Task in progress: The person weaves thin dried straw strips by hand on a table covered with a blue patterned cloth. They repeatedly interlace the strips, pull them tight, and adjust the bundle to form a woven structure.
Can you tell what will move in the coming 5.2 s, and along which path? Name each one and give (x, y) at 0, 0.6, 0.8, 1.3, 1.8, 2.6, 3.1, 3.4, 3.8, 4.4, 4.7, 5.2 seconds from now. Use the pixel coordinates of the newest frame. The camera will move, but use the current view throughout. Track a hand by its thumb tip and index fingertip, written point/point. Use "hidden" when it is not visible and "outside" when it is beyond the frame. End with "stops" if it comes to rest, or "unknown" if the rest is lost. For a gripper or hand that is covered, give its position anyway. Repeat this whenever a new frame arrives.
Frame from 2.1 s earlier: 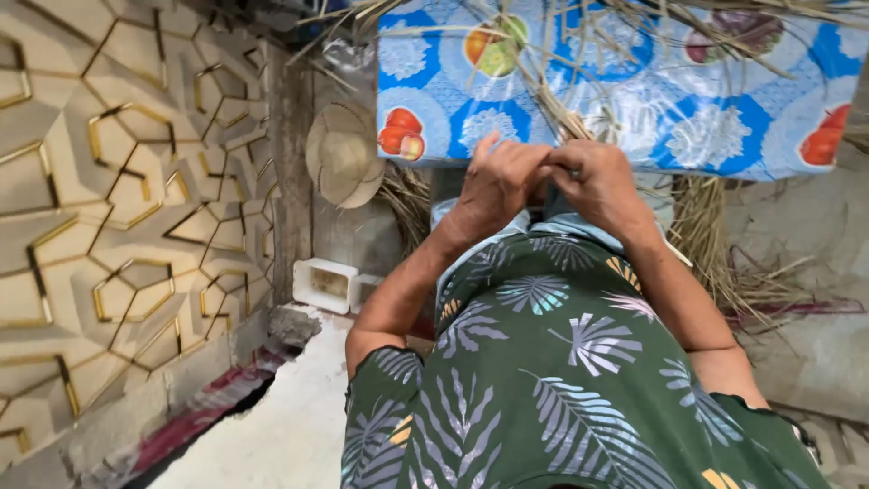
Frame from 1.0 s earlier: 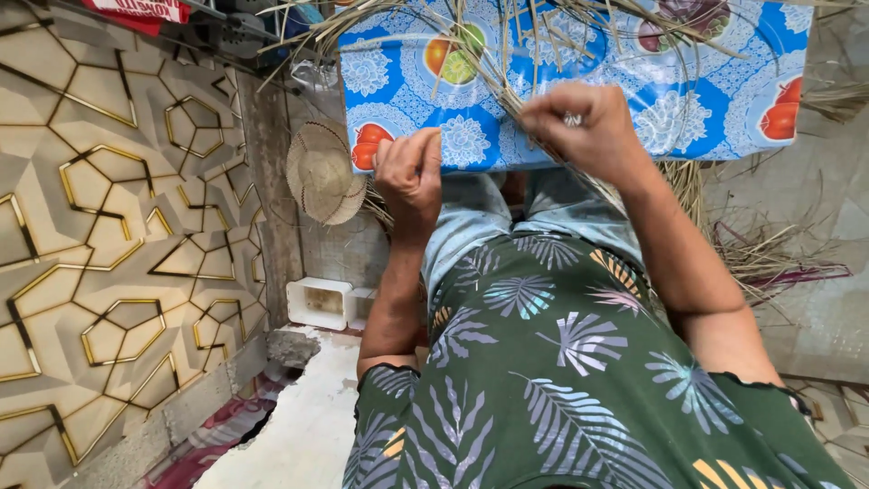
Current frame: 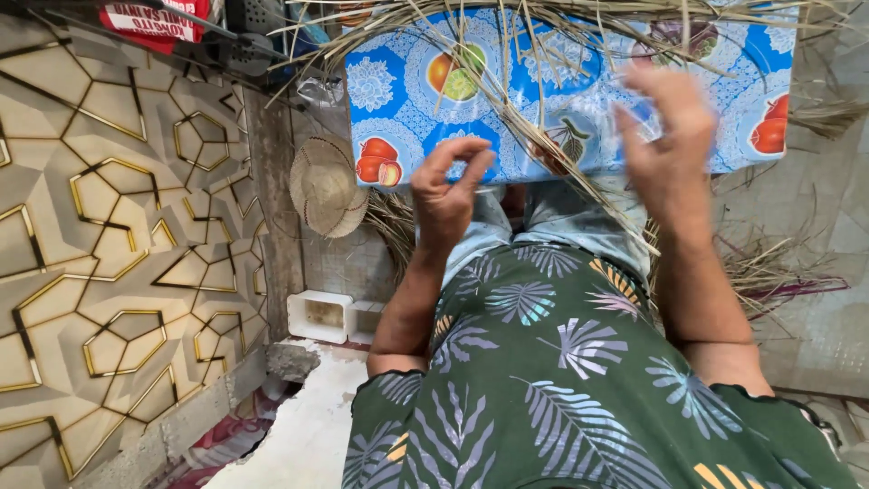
thin dried straw strip: hidden (530, 142) (529, 150) (525, 142) (428, 166) (448, 172) (519, 166) (526, 164) (526, 166) (542, 166) (545, 168) (576, 136)
left hand: (488, 154)/(485, 146) (531, 152)/(526, 144) (533, 157)/(523, 160) (440, 176)/(439, 195) (199, 233)/(203, 243) (544, 163)/(536, 166) (506, 166)/(509, 163) (498, 166)/(507, 165) (498, 165)/(505, 157) (541, 169)/(545, 166) (508, 158)/(514, 156) (457, 153)/(463, 160)
right hand: (617, 105)/(622, 71) (533, 150)/(530, 149) (535, 155)/(536, 158) (617, 111)/(606, 119) (663, 110)/(650, 113) (547, 154)/(554, 157) (585, 126)/(571, 162) (564, 148)/(565, 169) (557, 168)/(561, 174) (547, 170)/(547, 173) (584, 176)/(584, 185) unknown

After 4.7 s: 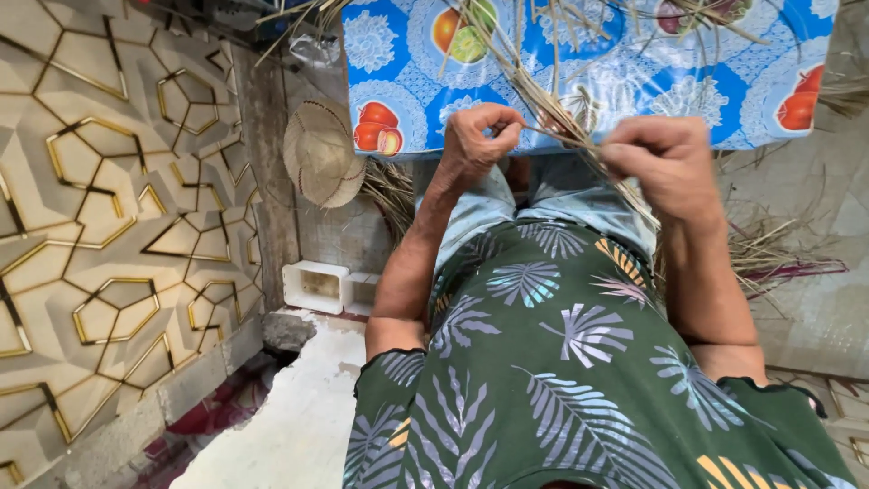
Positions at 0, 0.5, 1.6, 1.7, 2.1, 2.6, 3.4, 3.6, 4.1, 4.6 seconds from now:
thin dried straw strip: (557, 137) (591, 103) (504, 115) (516, 130) (504, 157) (454, 107) (530, 146) (529, 148) (439, 145) (534, 172)
left hand: (517, 126)/(523, 124) (462, 119)/(467, 127) (396, 95)/(401, 100) (393, 105)/(394, 103) (476, 133)/(505, 124) (400, 51)/(414, 53) (531, 157)/(531, 149) (530, 165)/(528, 160) (511, 170)/(510, 175) (511, 178)/(508, 181)

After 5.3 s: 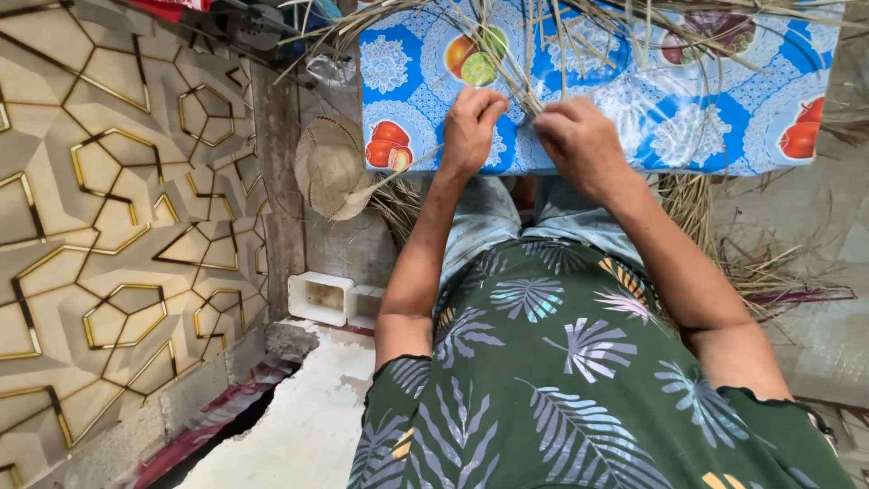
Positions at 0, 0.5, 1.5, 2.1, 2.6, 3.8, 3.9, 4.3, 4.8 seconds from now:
bundle of interlaced straw strips: (530, 103) (530, 100) (539, 96) (534, 98) (528, 97) (523, 91) (524, 91) (520, 93) (511, 97)
left hand: (503, 103)/(506, 105) (520, 103)/(521, 97) (532, 100)/(532, 93) (526, 103)/(528, 103) (521, 106)/(521, 110) (521, 99)/(516, 107) (522, 96)/(515, 106) (519, 100)/(514, 109) (511, 104)/(503, 116)
right hand: (542, 136)/(539, 120) (543, 116)/(541, 105) (549, 87)/(545, 80) (544, 121)/(544, 125) (534, 92)/(523, 97) (520, 86)/(525, 96) (522, 86)/(527, 99) (517, 90)/(523, 97) (518, 106)/(518, 105)

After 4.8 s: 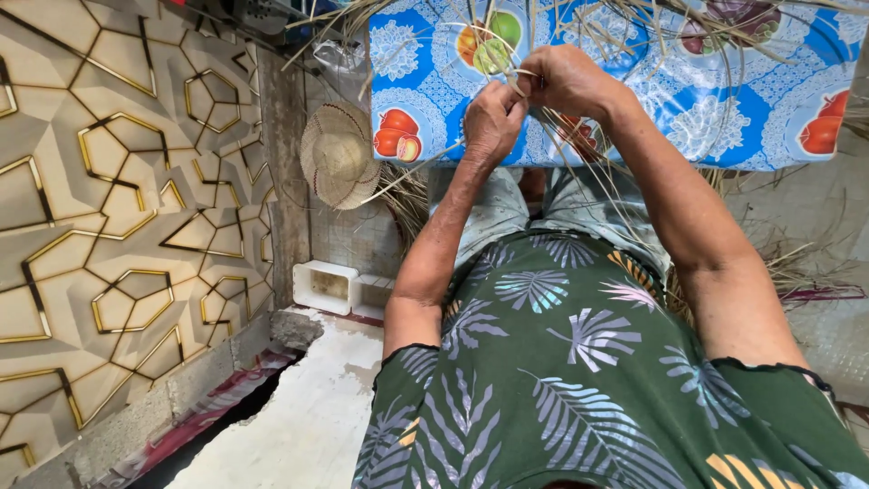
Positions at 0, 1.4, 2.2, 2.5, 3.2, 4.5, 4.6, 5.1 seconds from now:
left hand: (521, 97)/(513, 108) (527, 96)/(522, 104) (528, 93)/(530, 92) (524, 91)/(524, 98) (532, 93)/(523, 101) (524, 88)/(514, 103) stops
right hand: (529, 99)/(529, 98) (532, 106)/(537, 114) (543, 101)/(545, 111) (541, 109)/(537, 111) (525, 92)/(521, 101) (535, 110)/(531, 104) (534, 111)/(532, 108) (525, 133)/(535, 143)

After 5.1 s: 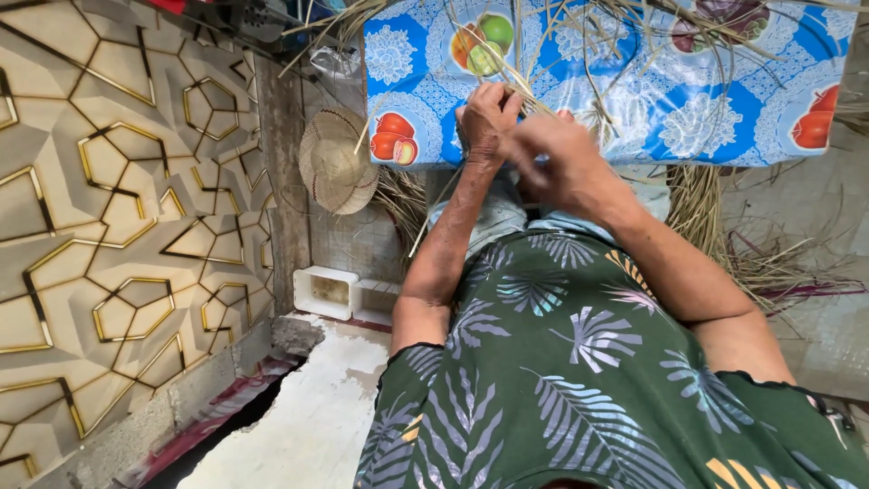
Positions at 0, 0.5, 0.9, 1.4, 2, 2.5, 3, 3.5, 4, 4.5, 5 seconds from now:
bundle of interlaced straw strips: (527, 98) (527, 103) (523, 104) (521, 99) (520, 101) (523, 97) (528, 102) (528, 107) (538, 92) (537, 88) (549, 100)
left hand: (516, 93)/(508, 109) (519, 96)/(515, 102) (487, 56)/(489, 66) (513, 99)/(503, 105) (513, 91)/(509, 98) (519, 102)/(514, 104) (519, 104)/(518, 93) (522, 71)/(512, 61) (482, 30)/(420, 5) (525, 80)/(527, 77) (541, 87)/(528, 84)
right hand: (518, 133)/(528, 142) (540, 143)/(545, 126) (526, 114)/(525, 114) (529, 113)/(526, 103) (516, 120)/(517, 115) (536, 113)/(531, 99) (525, 125)/(518, 133) (534, 121)/(532, 118) (543, 96)/(537, 118) (542, 90)/(541, 113) (571, 112)/(577, 109)

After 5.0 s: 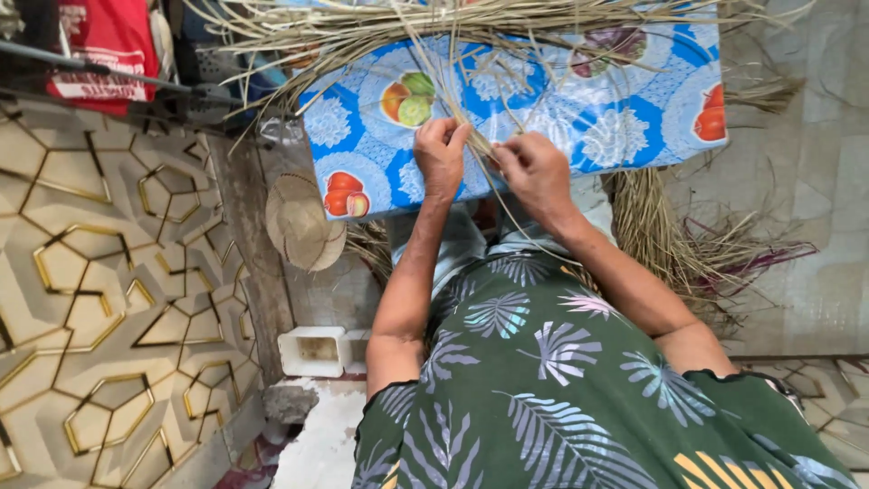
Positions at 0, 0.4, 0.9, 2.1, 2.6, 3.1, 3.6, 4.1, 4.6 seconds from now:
thin dried straw strip: hidden (566, 74) (503, 114) (461, 127) (441, 148) (491, 161) (482, 164) (515, 159) (481, 172)
left hand: (470, 127)/(458, 127) (462, 125)/(457, 124) (489, 162)/(495, 155) (291, 226)/(294, 246) (158, 288)/(151, 285) (440, 189)/(443, 187) (461, 189)/(465, 188) (354, 172)/(343, 164) (480, 180)/(478, 171)
right hand: (498, 147)/(502, 143) (574, 51)/(562, 73) (483, 150)/(491, 144) (636, 50)/(618, 56) (716, 34)/(699, 44) (505, 137)/(506, 136) (498, 139)/(500, 140) (566, 130)/(567, 138) (489, 174)/(484, 176)

